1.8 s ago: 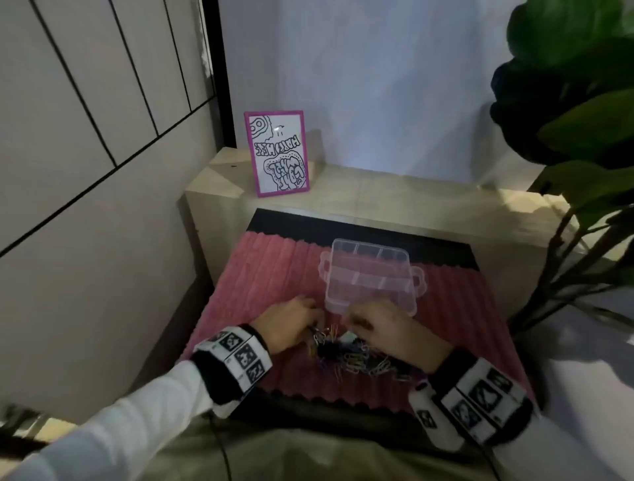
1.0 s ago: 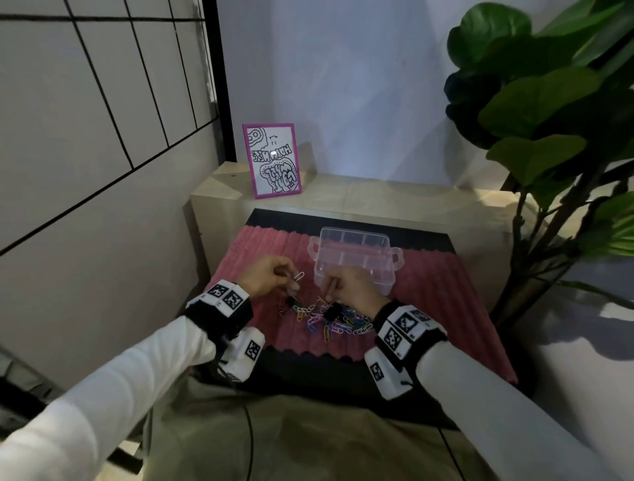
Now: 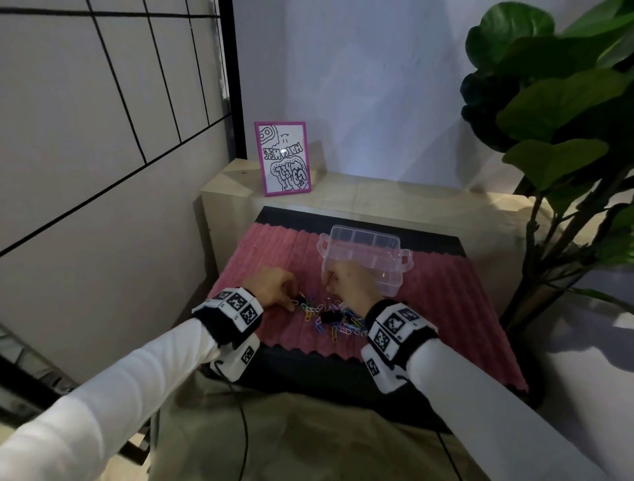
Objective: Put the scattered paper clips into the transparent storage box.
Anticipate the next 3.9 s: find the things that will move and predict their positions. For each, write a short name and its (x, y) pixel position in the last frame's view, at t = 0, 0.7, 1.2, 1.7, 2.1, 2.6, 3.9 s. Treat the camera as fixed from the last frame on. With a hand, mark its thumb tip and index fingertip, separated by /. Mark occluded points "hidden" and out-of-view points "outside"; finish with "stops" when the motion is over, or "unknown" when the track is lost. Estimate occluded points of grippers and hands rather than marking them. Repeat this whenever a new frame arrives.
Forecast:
yellow paper clip: hidden hidden (351, 272) (340, 254) (344, 270) hidden hidden
left hand: (293, 310)/(294, 293) (296, 288)/(301, 284) (308, 299)/(312, 293) (300, 281)/(302, 284) (320, 246)/(325, 245) (336, 253)/(348, 249) (302, 291)/(310, 284)
right hand: (334, 281)/(326, 285) (319, 310)/(317, 303) (353, 275)/(353, 271) (347, 255)/(339, 252) (288, 310)/(305, 297) (333, 297)/(331, 293) (334, 292)/(328, 295)

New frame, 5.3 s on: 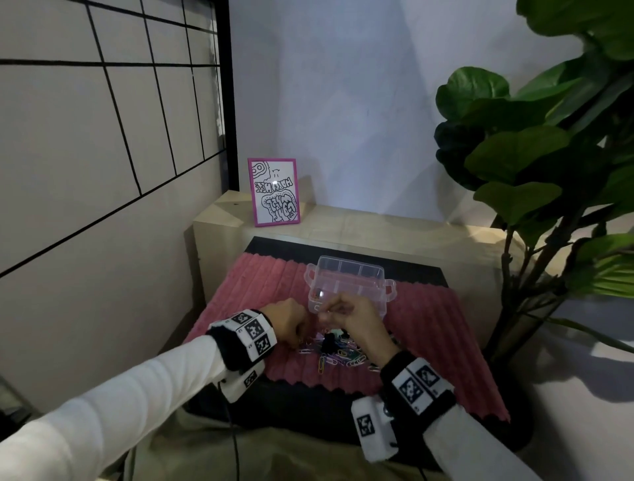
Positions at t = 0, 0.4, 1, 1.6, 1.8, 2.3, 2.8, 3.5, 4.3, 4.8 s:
white paper clip: hidden (301, 340) (289, 321) (341, 283) hidden hidden hidden hidden hidden hidden
pink paper clip: hidden hidden hidden (344, 348) (352, 336) (345, 281) hidden hidden hidden hidden
left hand: (296, 343)/(298, 337) (296, 339)/(299, 334) (289, 318)/(292, 318) (338, 282)/(341, 280) (341, 288)/(349, 282) (304, 351)/(305, 344) (339, 368)/(313, 334) (304, 358)/(306, 351) (320, 273)/(326, 272) (309, 295)/(319, 295)
right hand: (322, 316)/(323, 311) (344, 283)/(340, 279) (344, 347)/(343, 341) (350, 348)/(344, 346) (358, 341)/(356, 339) (348, 283)/(345, 279) (367, 338)/(358, 341) (354, 362)/(354, 346) (356, 329)/(359, 330) (358, 291)/(357, 286)

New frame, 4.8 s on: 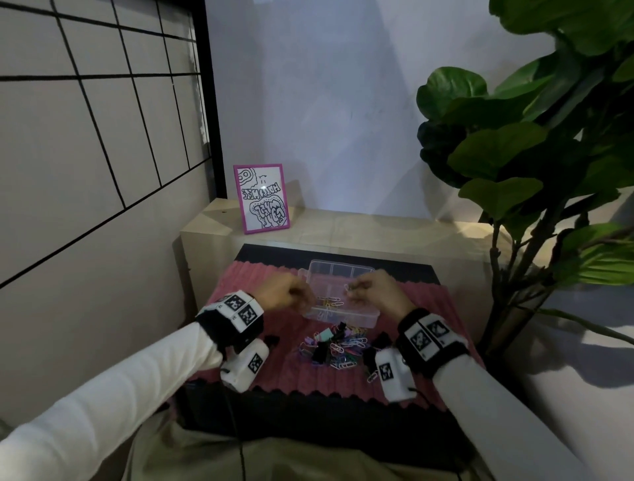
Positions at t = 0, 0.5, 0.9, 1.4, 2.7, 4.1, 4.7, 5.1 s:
pale pink paper clip: hidden hidden (353, 339) (362, 321) (348, 276) hidden hidden hidden
blue paper clip: hidden hidden hidden hidden hidden hidden (312, 319) (312, 301)
black binder clip: (320, 353) (320, 353) (302, 336) hidden (292, 347) stops
left hand: (301, 301)/(311, 301) (302, 346)/(313, 344) (288, 346)/(293, 336) (325, 343)/(339, 340) (309, 278)/(318, 275) (314, 337)/(321, 334) (305, 323)/(317, 320) (308, 307)/(317, 305)
right hand: (350, 294)/(349, 289) (353, 342)/(348, 332) (352, 343)/(351, 340) (363, 324)/(360, 321) (347, 282)/(345, 276) (361, 333)/(359, 327) (360, 321)/(351, 319) (326, 352)/(325, 345)

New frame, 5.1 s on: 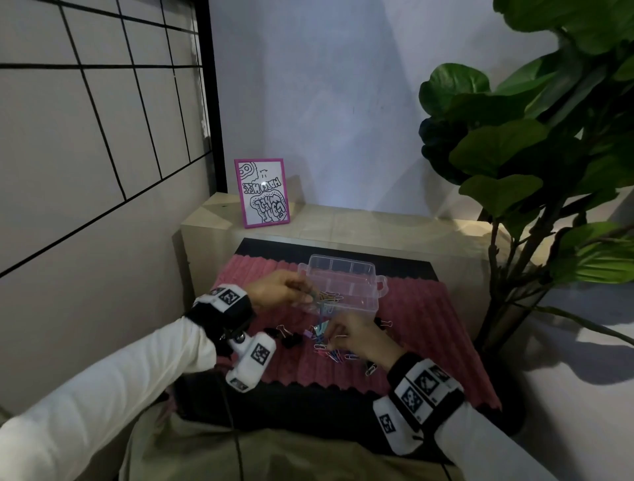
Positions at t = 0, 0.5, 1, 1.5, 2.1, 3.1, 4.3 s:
pink paper clip: hidden (329, 340) (351, 308) (344, 299) (334, 281) hidden hidden
left hand: (308, 301)/(317, 298) (318, 280)/(328, 277) (297, 266)/(311, 264) (325, 275)/(333, 277) (295, 276)/(310, 270) (292, 347)/(316, 322) (339, 349)/(342, 352)
right hand: (325, 345)/(325, 338) (323, 345)/(325, 343) (345, 317)/(348, 311) (346, 306)/(346, 303) (336, 285)/(337, 281) (331, 349)/(319, 335) (366, 304)/(364, 300)

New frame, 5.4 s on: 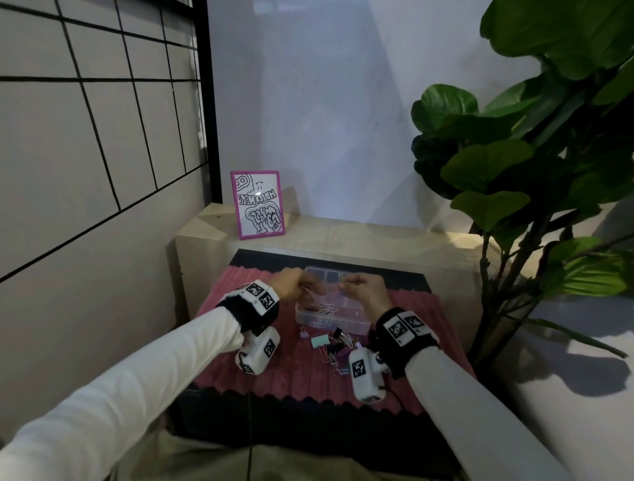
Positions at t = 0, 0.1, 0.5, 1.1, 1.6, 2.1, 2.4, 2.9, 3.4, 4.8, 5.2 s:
mint green binder clip: (320, 340) (320, 340) (320, 340) (320, 340) (320, 340) (320, 340) (320, 340) (320, 340) (303, 337) hidden hidden
left hand: (306, 298)/(322, 293) (296, 292)/(315, 288) (300, 347)/(312, 344) (324, 353)/(327, 349) (328, 361)/(333, 354) (327, 355)/(329, 355) (323, 323)/(327, 324) (300, 295)/(313, 291) (293, 326)/(307, 327) (302, 330)/(314, 324) (309, 351)/(314, 352)
right hand: (339, 289)/(342, 285) (333, 295)/(331, 297) (352, 313)/(343, 309) (342, 372)/(341, 343) (343, 364)/(337, 335) (345, 359)/(344, 353) (354, 341)/(354, 339) (360, 321)/(359, 319) (334, 305)/(327, 301) (361, 333)/(353, 335) (350, 354)/(348, 353)

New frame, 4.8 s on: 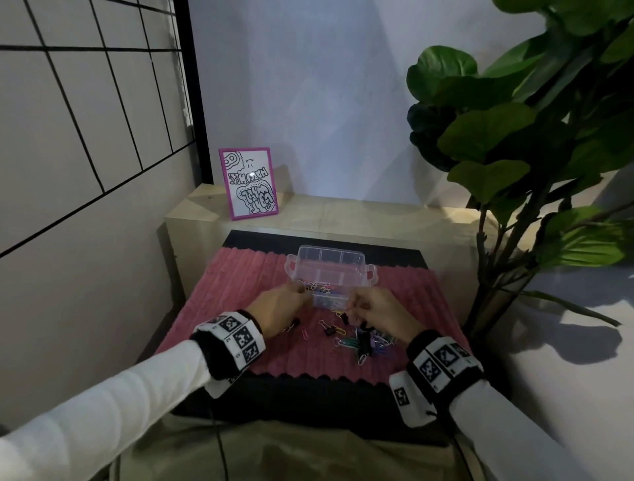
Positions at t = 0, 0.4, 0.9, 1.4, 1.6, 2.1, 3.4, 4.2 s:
pale pink paper clip: (305, 334) (311, 329) (318, 323) (326, 317) (322, 303) (313, 276) hidden hidden
small black binder clip: (330, 331) (330, 331) (325, 340) (311, 342) stops
large black binder clip: (364, 343) (364, 343) (364, 343) (364, 343) (364, 343) hidden (370, 336) (325, 339)
left hand: (297, 309)/(309, 302) (305, 329)/(310, 330) (333, 331)/(335, 328) (323, 316)/(325, 314) (316, 303)/(321, 295) (310, 274)/(317, 272) (315, 321)/(322, 311) (325, 305)/(328, 307)
right hand: (356, 309)/(349, 312) (346, 331)/(344, 330) (366, 326)/(367, 325) (359, 310)/(360, 312) (357, 300)/(357, 302) (337, 283)/(331, 279) (351, 322)/(352, 320) (355, 325)/(347, 323)

